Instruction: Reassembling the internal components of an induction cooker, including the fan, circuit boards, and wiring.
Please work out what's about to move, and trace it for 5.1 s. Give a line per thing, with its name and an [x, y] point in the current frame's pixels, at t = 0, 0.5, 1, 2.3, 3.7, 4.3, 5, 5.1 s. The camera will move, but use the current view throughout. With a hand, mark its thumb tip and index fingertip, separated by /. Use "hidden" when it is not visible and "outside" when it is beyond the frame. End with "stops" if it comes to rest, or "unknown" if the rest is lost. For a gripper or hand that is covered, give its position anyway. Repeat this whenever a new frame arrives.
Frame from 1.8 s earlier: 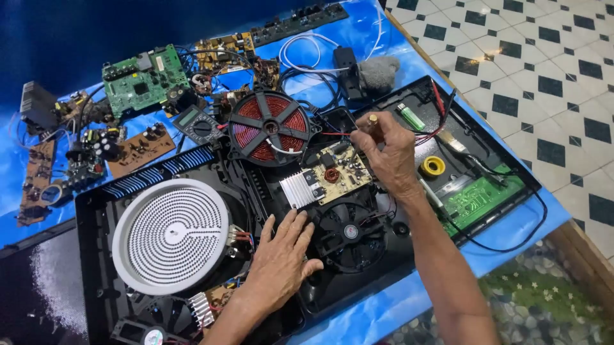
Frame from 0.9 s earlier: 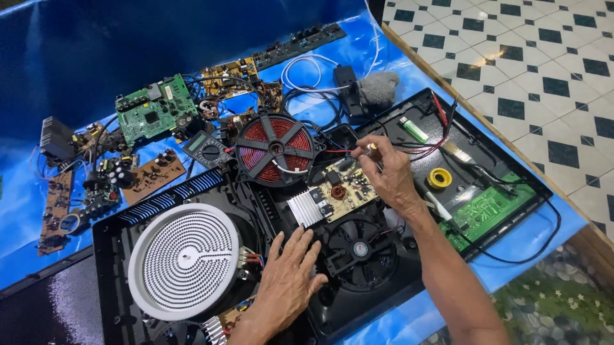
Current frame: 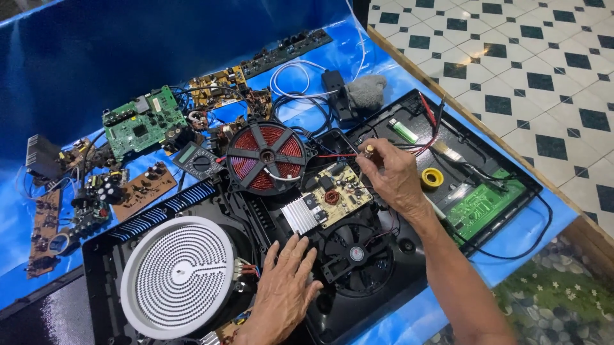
clear-handled screwdriver with brass cap: [370, 154] [364, 161] [363, 167] [343, 209] [318, 233] [306, 229] [301, 222] [301, 220]
left hand: [321, 282]/[315, 249] [321, 283]/[315, 249] [321, 282]/[315, 249] [323, 281]/[316, 249] [294, 255]/[290, 250] [306, 239]/[302, 223] [309, 230]/[303, 224] [308, 228]/[301, 226]
right hand: [359, 155]/[363, 149] [355, 164]/[357, 157] [355, 173]/[355, 164] [341, 212]/[335, 203] [325, 239]/[321, 229] [308, 229]/[305, 222] [296, 227]/[298, 220] [294, 224]/[298, 213]

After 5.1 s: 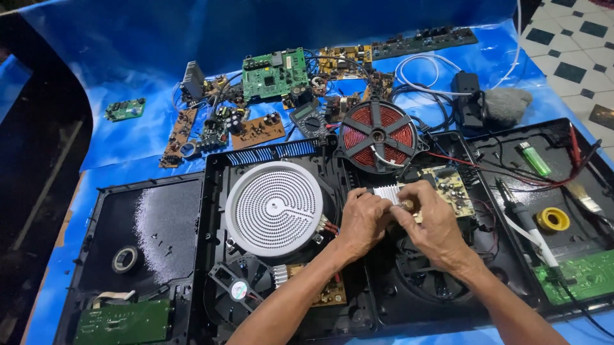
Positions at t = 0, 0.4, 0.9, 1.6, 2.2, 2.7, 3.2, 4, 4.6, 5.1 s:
clear-handled screwdriver with brass cap: [403, 205] [399, 202] [402, 202] [406, 208] [586, 236] outside outside [553, 272] [561, 284] [557, 284]
left hand: [393, 218]/[387, 214] [394, 216]/[385, 215] [395, 212]/[385, 216] [395, 216]/[386, 217] [398, 216]/[385, 197] [400, 218]/[389, 192] [401, 218]/[388, 190] [421, 277]/[407, 254] [419, 275]/[409, 259] [414, 286]/[419, 252]
right hand: [394, 206]/[402, 197] [391, 204]/[395, 194] [387, 205]/[402, 193] [393, 209]/[399, 201] [609, 233]/outside outside outside [554, 271]/[567, 264] [580, 286]/[588, 281] [575, 286]/[584, 279]

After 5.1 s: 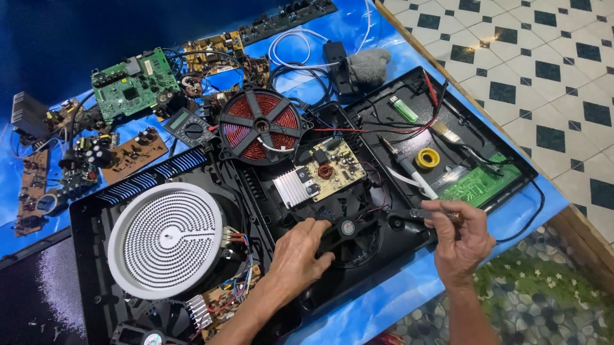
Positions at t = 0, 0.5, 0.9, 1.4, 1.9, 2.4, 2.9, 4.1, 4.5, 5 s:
clear-handled screwdriver with brass cap: [429, 215] [445, 217] [444, 215] [459, 208] [471, 218] [476, 197] [454, 176] [459, 182] stops
black cooling fan: [347, 228] [354, 228] [352, 216] [347, 205] [339, 215] [301, 197] [316, 217] [339, 227] [327, 231] [320, 247]
left hand: [331, 257]/[326, 224] [336, 234]/[323, 241] [322, 218]/[330, 235] [313, 218]/[326, 224] [307, 223]/[316, 232] [267, 208]/[280, 213] [275, 209]/[294, 228] [296, 229]/[311, 227] [311, 240]/[309, 231] [311, 273]/[297, 199]
right hand: [440, 211]/[445, 203] [460, 213]/[464, 205] [460, 212]/[466, 205] [477, 209]/[481, 203] [470, 219]/[478, 214] [485, 196]/[487, 197] [455, 189]/[465, 186] [351, 231]/[366, 228] [348, 222]/[360, 221] [353, 235]/[356, 256]

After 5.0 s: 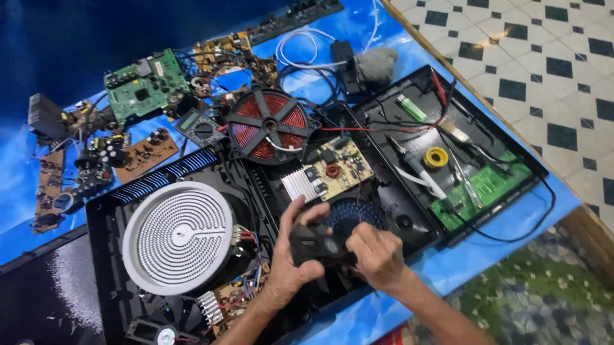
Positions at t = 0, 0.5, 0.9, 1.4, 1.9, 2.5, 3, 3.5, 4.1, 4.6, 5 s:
black cooling fan: [326, 245] [304, 229] [304, 221] [305, 244] [303, 210] [311, 225] [321, 218] [299, 202] [304, 197] [307, 218] [312, 201]
grey cleaning cloth: [376, 65] [377, 63] [436, 18] [283, 218] [309, 186] [329, 250] [379, 200] [331, 239] [308, 221] [322, 194] [435, 46]
left hand: [318, 270]/[304, 198] [296, 227]/[295, 204] [292, 208]/[285, 189] [262, 205]/[304, 200] [285, 198]/[309, 184] [298, 209]/[307, 184] [327, 222]/[318, 208] [284, 213]/[309, 186] [302, 209]/[303, 203] [331, 219]/[322, 213] [302, 205]/[302, 186]
right hand: [359, 234]/[362, 254] [376, 52]/[389, 31] [444, 2]/outside [294, 229]/[279, 213] [315, 213]/[301, 191] [341, 269]/[323, 245] [362, 219]/[364, 190] [329, 259]/[317, 254] [301, 220]/[300, 204] [316, 201]/[307, 177] [439, 30]/[481, 20]

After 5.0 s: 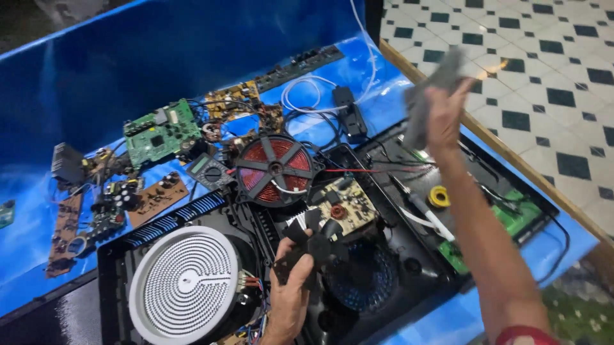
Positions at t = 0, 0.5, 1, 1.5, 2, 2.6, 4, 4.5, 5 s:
black cooling fan: [319, 247] [317, 243] [328, 245] [361, 250] [355, 283] [367, 274] stops
grey cleaning cloth: [430, 96] [381, 86] [391, 106] stops
left hand: [309, 253]/[308, 232] [297, 245]/[306, 226] [298, 246]/[313, 243] [342, 282]/[314, 229] [340, 288]/[331, 290] [352, 271]/[345, 274] [297, 278]/[304, 273] [301, 293]/[311, 287] [340, 298]/[338, 284]
right hand: [432, 84]/[471, 73] [383, 99]/[391, 94] [358, 232]/[331, 195] [384, 259]/[368, 244] [411, 243]/[407, 228] [401, 272]/[402, 259] [387, 276]/[362, 253] [398, 271]/[353, 259] [382, 270]/[354, 258]

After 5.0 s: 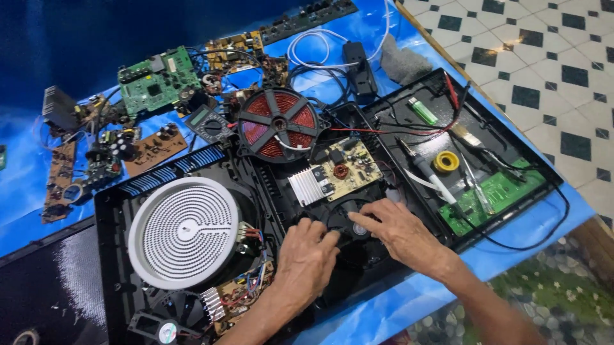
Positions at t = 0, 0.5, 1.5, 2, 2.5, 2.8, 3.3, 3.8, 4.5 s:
clear-handled screwdriver with brass cap: [476, 187] [476, 187] [476, 187] [482, 185] [507, 203] [532, 214] [502, 221] [466, 261] [445, 285]
left hand: [335, 250]/[334, 236] [345, 244]/[350, 231] stops
right hand: [377, 227]/[351, 214] [398, 214]/[403, 203] [472, 198]/[486, 183] [480, 194]/[485, 190] [503, 218]/[509, 213] [532, 232]/[534, 225] [467, 238]/[464, 226] [428, 266]/[430, 256] [399, 283]/[402, 276]

